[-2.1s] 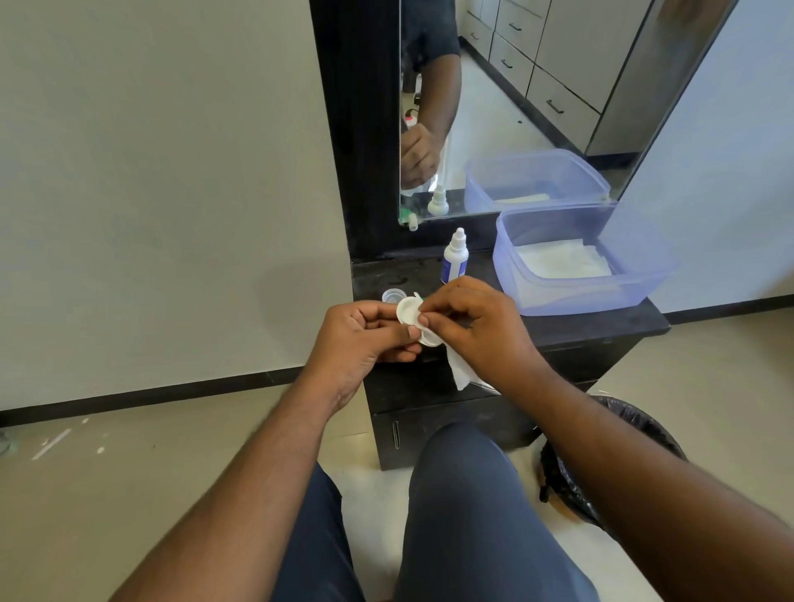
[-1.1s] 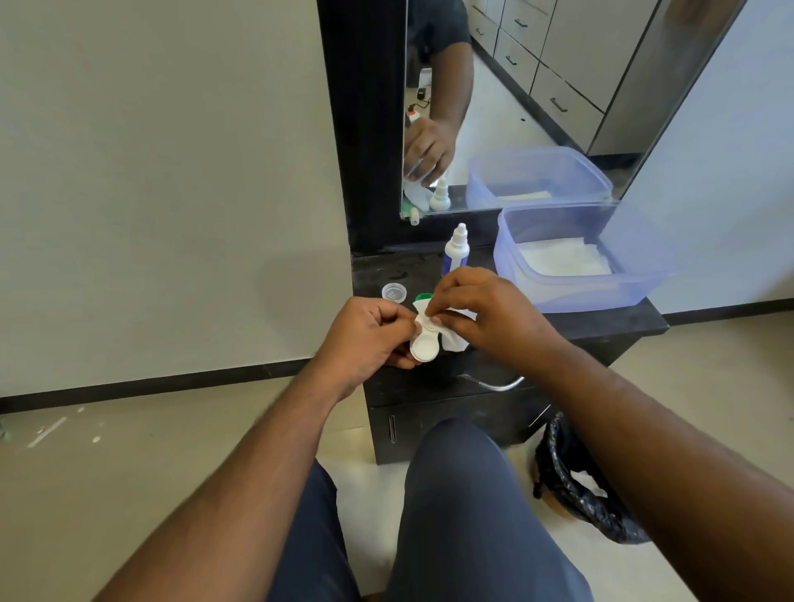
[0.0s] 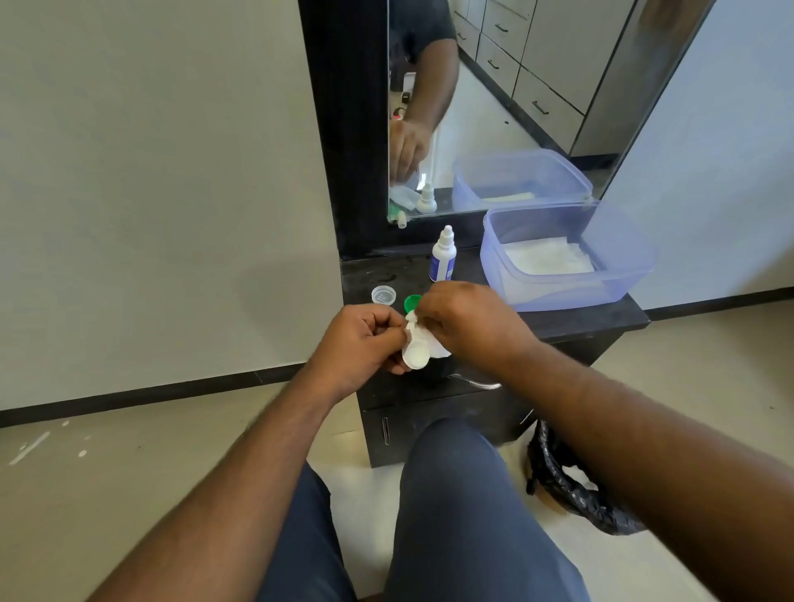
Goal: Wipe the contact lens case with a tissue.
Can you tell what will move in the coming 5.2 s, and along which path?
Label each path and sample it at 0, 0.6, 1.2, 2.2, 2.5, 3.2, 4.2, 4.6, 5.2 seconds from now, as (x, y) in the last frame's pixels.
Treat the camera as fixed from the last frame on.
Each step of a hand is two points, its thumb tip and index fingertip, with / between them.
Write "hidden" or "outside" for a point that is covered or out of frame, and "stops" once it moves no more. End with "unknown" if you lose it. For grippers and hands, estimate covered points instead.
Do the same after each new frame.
white tissue: (432, 340) (439, 345) (427, 332) (423, 336) (416, 326) (420, 317) (432, 335) (433, 335) (422, 337)
right hand: (420, 326)/(418, 315) (439, 344)/(433, 330) (426, 308)/(431, 306) (438, 348)/(420, 324) (416, 319)/(410, 308) (423, 325)/(415, 311) (441, 316)/(434, 319) (425, 327)/(423, 314) (415, 324)/(414, 324)

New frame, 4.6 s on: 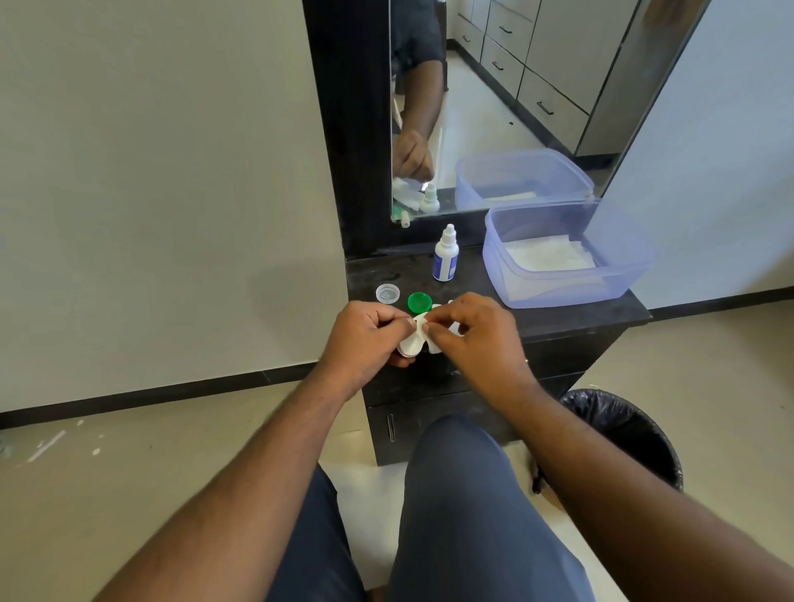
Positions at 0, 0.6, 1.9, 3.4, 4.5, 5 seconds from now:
white contact lens case: (413, 339) (409, 340) (423, 346) (418, 317) (406, 297) (407, 284)
white tissue: (435, 331) (425, 333) (453, 334) (437, 326) (432, 317) (431, 312)
left hand: (411, 321)/(420, 325) (404, 321)/(414, 326) (411, 332)/(424, 328) (409, 317)/(414, 317) (401, 307)/(403, 306) (404, 298)/(408, 295)
right hand: (428, 323)/(425, 311) (418, 320)/(417, 321) (425, 319)/(416, 313) (431, 311)/(444, 307) (435, 310)/(444, 306) (436, 297)/(443, 289)

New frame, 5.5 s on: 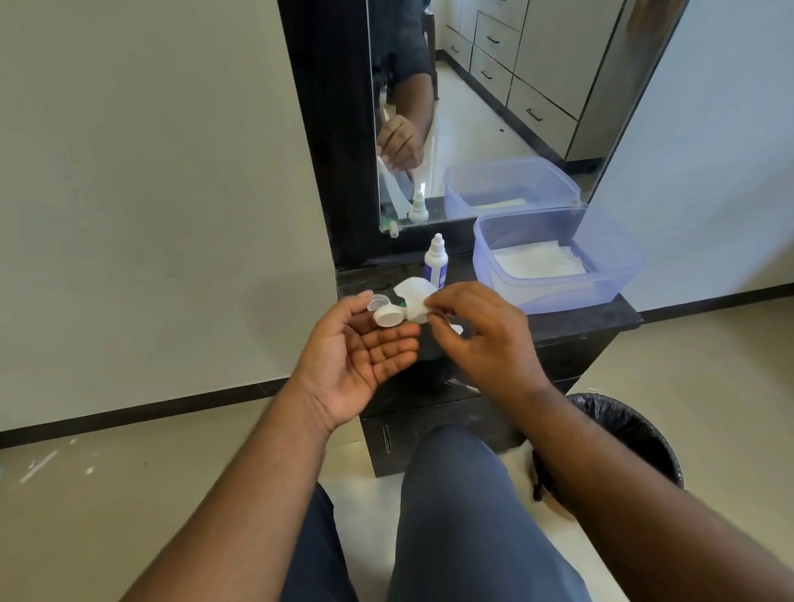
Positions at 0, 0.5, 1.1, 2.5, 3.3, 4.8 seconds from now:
white contact lens case: (398, 314) (413, 341) (411, 339) (421, 338) (423, 332) (420, 320)
white tissue: (419, 298) (418, 314) (415, 314) (442, 350) (452, 336) (446, 329)
left hand: (378, 301)/(410, 317) (416, 340)/(414, 325) (419, 345)/(415, 324) (424, 349)/(423, 325) (420, 341)/(418, 322) (420, 324)/(414, 312)
right hand: (431, 316)/(430, 299) (428, 325)/(419, 306) (418, 324)/(414, 308) (424, 312)/(424, 309) (430, 307)/(428, 298) (445, 315)/(442, 299)

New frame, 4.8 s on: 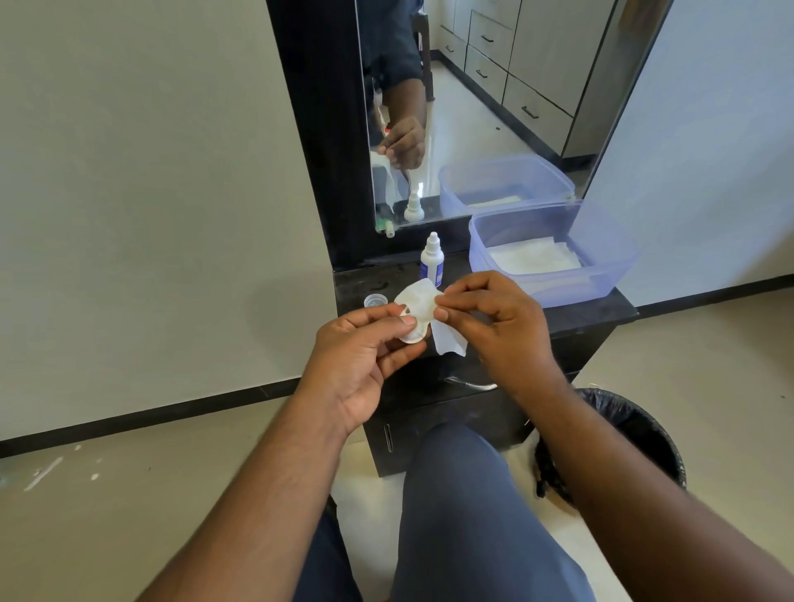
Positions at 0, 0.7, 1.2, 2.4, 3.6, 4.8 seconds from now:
white contact lens case: (416, 318) (419, 316) (418, 335) (424, 327) (420, 324) (417, 326)
white tissue: (442, 326) (446, 325) (408, 305) (418, 304) (419, 302) (425, 312)
left hand: (416, 321)/(410, 311) (420, 323)/(411, 312) (414, 326)/(423, 323) (414, 315)/(435, 308) (411, 312)/(426, 302) (409, 318)/(391, 288)
right hand: (441, 312)/(437, 296) (434, 300)/(433, 289) (422, 326)/(412, 310) (436, 313)/(423, 308) (433, 311)/(426, 310) (439, 321)/(433, 315)

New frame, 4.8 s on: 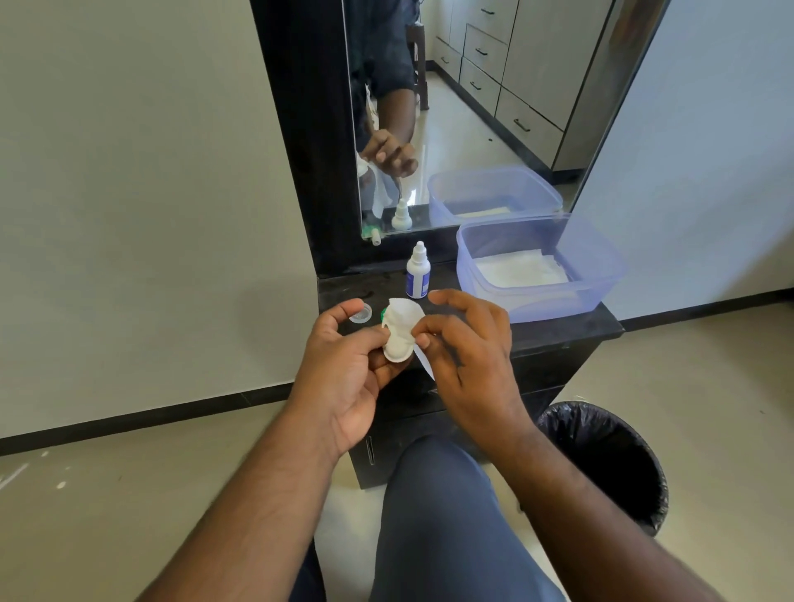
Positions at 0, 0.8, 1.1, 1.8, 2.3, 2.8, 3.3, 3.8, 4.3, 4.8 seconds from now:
white contact lens case: (399, 338) (382, 332) (383, 331) (381, 330) (375, 331) (370, 331) (371, 333) (386, 332) (391, 338) (393, 329)
white tissue: (408, 324) (425, 376) (424, 376) (409, 364) (384, 346) (390, 346) (391, 344) (426, 377) (430, 385) (433, 378)
left hand: (391, 329)/(375, 298) (379, 326)/(359, 298) (378, 326)/(357, 305) (385, 333)/(341, 306) (386, 334)/(349, 314) (383, 333)/(345, 320) (381, 335)/(344, 324) (384, 331)/(358, 318) (390, 331)/(359, 307) (389, 325)/(382, 301)
right hand: (422, 333)/(417, 327) (400, 344)/(391, 319) (408, 343)/(396, 327) (409, 355)/(399, 339) (396, 360)/(385, 346) (401, 352)/(392, 343) (401, 360)/(399, 346) (414, 348)/(405, 336) (414, 353)/(404, 338) (430, 328)/(423, 325)

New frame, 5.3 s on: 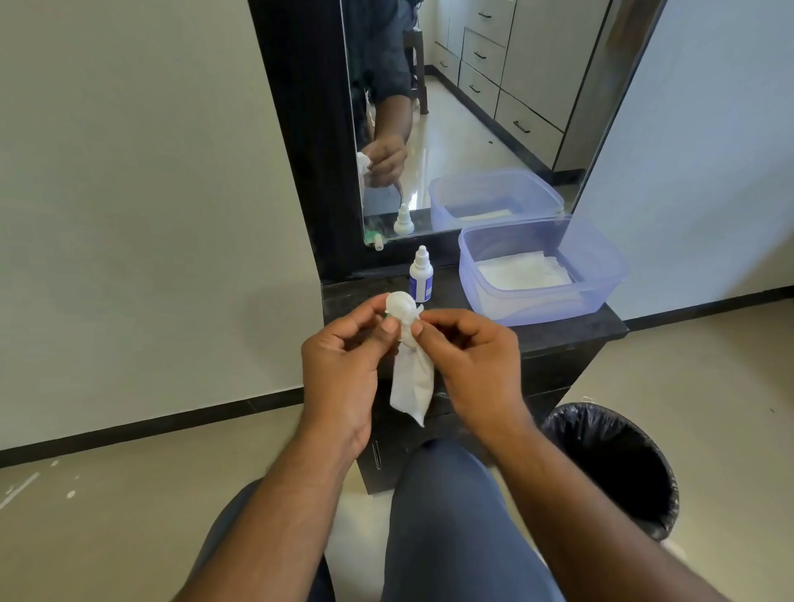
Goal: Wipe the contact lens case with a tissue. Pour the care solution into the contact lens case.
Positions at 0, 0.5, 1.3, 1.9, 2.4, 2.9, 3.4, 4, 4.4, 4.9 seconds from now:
white contact lens case: (401, 310) (407, 347) (382, 339) (387, 344) (399, 341) (387, 346) stops
white tissue: (412, 370) (431, 370) (451, 359) (460, 353) (497, 341) (619, 423) (620, 475) (599, 497) (599, 497) hidden
left hand: (396, 325)/(396, 298) (399, 349)/(402, 339) (363, 336)/(364, 329) (375, 349)/(370, 343) (402, 339)/(399, 330) (620, 412)/(630, 406) (619, 391)/(619, 360) (616, 395)/(622, 364) (523, 391)/(520, 357) (371, 323)/(372, 309)
right hand: (418, 326)/(415, 316) (416, 345)/(410, 333) (449, 329)/(445, 317) (453, 323)/(445, 305) (493, 315)/(484, 302) (669, 405)/(662, 399) (667, 447)/(658, 444) (666, 431)/(658, 429) (554, 398)/(552, 397) (431, 313)/(436, 301)

